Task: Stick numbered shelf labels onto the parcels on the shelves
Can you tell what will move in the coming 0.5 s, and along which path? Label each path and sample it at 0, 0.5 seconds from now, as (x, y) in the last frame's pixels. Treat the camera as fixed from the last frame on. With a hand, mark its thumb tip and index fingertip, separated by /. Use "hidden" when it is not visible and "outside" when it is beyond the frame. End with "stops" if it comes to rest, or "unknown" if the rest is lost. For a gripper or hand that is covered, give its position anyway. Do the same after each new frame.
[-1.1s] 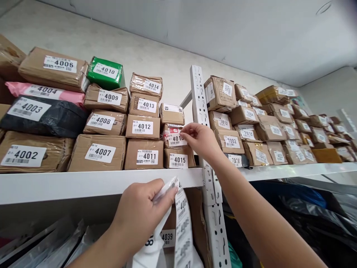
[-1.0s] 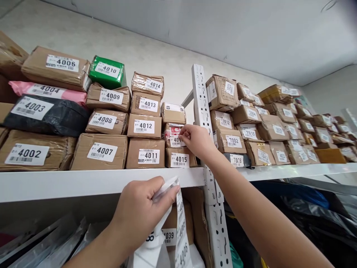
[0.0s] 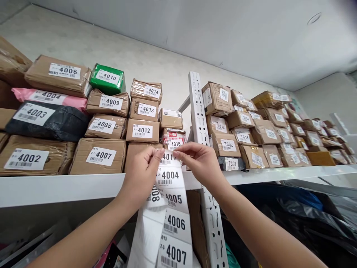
strip of numbered labels: (170, 205) (173, 213)
white label 4017: (168, 157) (171, 119)
white label 4004: (168, 176) (174, 169)
white label 4005: (172, 199) (176, 193)
white label 4007: (174, 255) (178, 247)
left hand: (167, 150)/(162, 164) (161, 177)/(137, 193)
right hand: (174, 151)/(175, 150) (174, 121)/(175, 106)

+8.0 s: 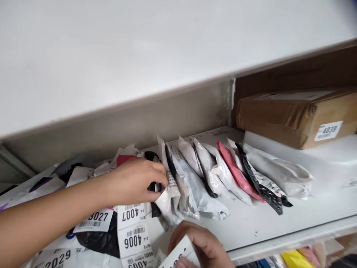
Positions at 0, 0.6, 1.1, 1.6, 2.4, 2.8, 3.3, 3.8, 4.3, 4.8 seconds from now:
strip of numbered labels: (167, 259) (170, 251) (154, 247) (162, 237) (165, 243) (163, 263) (160, 242) (162, 236) (161, 235) (159, 240)
white label 4004: (181, 258) (174, 237) (152, 225) (161, 208) (157, 198) hidden hidden hidden hidden hidden
white label 4005: hidden hidden hidden (163, 233) (160, 216) (162, 253) (157, 199) (156, 195) (156, 193) (154, 195)
white label 4006: hidden hidden hidden (168, 261) (166, 242) outside (159, 224) (158, 211) (158, 210) (156, 215)
white label 4007: hidden hidden hidden hidden outside (169, 265) (163, 259) (162, 237) (162, 235) (159, 243)
white plastic mailer: (166, 195) (160, 193) (156, 184) (153, 174) (152, 172) (153, 189) (146, 172) stops
left hand: (158, 191)/(165, 193) (143, 194)/(159, 197) (153, 200)/(156, 186) (148, 200)/(159, 199) (157, 192)/(155, 190) (150, 188)/(160, 173) (158, 192)/(148, 194) (163, 189)/(151, 192) (158, 184)/(150, 188) (158, 185)/(149, 189)
right hand: (176, 263)/(171, 258) (179, 235)/(173, 214) (153, 228)/(155, 220) (164, 206)/(163, 209) (161, 199)/(168, 218) (166, 235)/(164, 238) (156, 185)/(157, 200) (153, 185)/(160, 201) (157, 186)/(160, 200) (156, 189)/(160, 199)

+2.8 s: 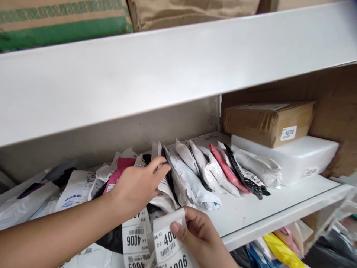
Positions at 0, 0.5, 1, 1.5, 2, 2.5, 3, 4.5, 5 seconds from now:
strip of numbered labels: (170, 246) (164, 232) (165, 229) (164, 229) (162, 232) (163, 231) (165, 243) (163, 222) (162, 226)
white label 4005: (168, 237) (159, 195) (157, 192) (157, 191) (156, 192) (156, 188) (157, 191) hidden hidden
white label 4006: (176, 263) (163, 216) (161, 207) (160, 206) (159, 210) (158, 204) (162, 235) (157, 181) hidden
white label 4007: (173, 252) (168, 246) (165, 230) (165, 229) (163, 234) (163, 227) (176, 259) (159, 193) (158, 204)
white label 4008: hidden hidden (171, 255) (171, 255) (170, 260) (170, 253) hidden (162, 210) (164, 222)
white plastic mailer: (159, 182) (155, 165) (155, 165) (155, 165) (155, 165) (155, 165) hidden hidden hidden
left hand: (152, 186)/(160, 172) (161, 187)/(150, 191) (165, 186)/(152, 190) (160, 182)/(152, 187) (160, 182)/(151, 187) (153, 180)/(150, 182) (155, 181)/(157, 165) (155, 174)/(155, 176) (159, 176)/(164, 164)
right hand: (171, 221)/(168, 227) (159, 181)/(159, 197) (155, 183)/(161, 199) (158, 185)/(161, 198) (159, 185)/(161, 196) (158, 187)/(161, 202) (168, 229)/(175, 234) unknown

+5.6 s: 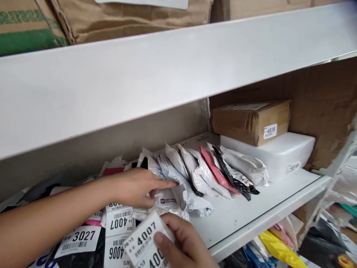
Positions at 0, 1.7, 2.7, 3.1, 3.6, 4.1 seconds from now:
strip of numbered labels: (150, 249) (173, 248) (182, 226) (183, 224) (187, 223) (193, 221)
white label 4008: (155, 260) (173, 241) (176, 195) stops
white label 4009: hidden hidden (181, 217) (179, 216) (189, 212) (202, 205)
pale gray plastic mailer: (184, 188) (183, 193) (176, 182) (177, 186) (179, 190) (173, 192)
left hand: (150, 200)/(173, 189) (159, 206)/(173, 201) (176, 194)/(168, 196) unknown
right hand: (156, 227)/(149, 231) (180, 241)/(171, 238) (179, 189)/(188, 209) (180, 201)/(198, 220) unknown

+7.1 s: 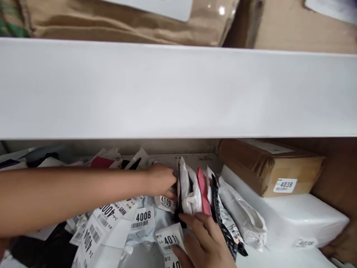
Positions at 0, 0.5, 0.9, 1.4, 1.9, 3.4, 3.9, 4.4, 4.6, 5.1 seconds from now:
strip of numbered labels: (170, 249) (164, 239) (158, 230) (155, 225) (160, 225) (172, 232) (171, 238) (168, 246) (164, 246) (176, 243)
white label 4010: (169, 240) (166, 221) (164, 207) (160, 198) (162, 193) (165, 193) hidden hidden hidden hidden
small white printed mailer: (165, 195) (159, 187) hidden hidden hidden hidden hidden hidden hidden hidden
left hand: (177, 201)/(172, 186) (163, 187)/(163, 192) (160, 189)/(170, 191) (169, 181)/(174, 192) (170, 194)/(171, 189) (170, 189)/(168, 187) (171, 194)/(169, 190) (169, 195)/(166, 199) (167, 194)/(170, 204) (171, 195)/(180, 205)

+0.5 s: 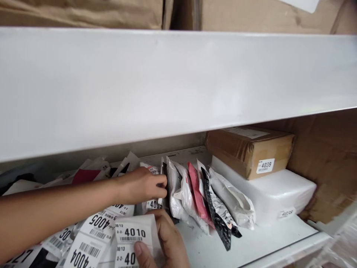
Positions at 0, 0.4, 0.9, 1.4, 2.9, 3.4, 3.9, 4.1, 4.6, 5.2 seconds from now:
strip of numbered labels: (161, 243) (154, 235) (152, 230) (157, 228) (169, 233) (168, 240) (166, 249) (162, 250) (174, 243) (175, 249)
white label 4010: (162, 224) (157, 210) (154, 201) (156, 196) (159, 194) hidden hidden hidden hidden hidden
left hand: (156, 189)/(157, 194) (153, 192)/(164, 192) (161, 182)/(167, 192) (163, 195)/(164, 190) (163, 189)/(162, 188) (165, 194)/(163, 191) (163, 196)/(160, 200) (160, 196)/(165, 205) (164, 196)/(175, 204) (170, 201)/(169, 199)

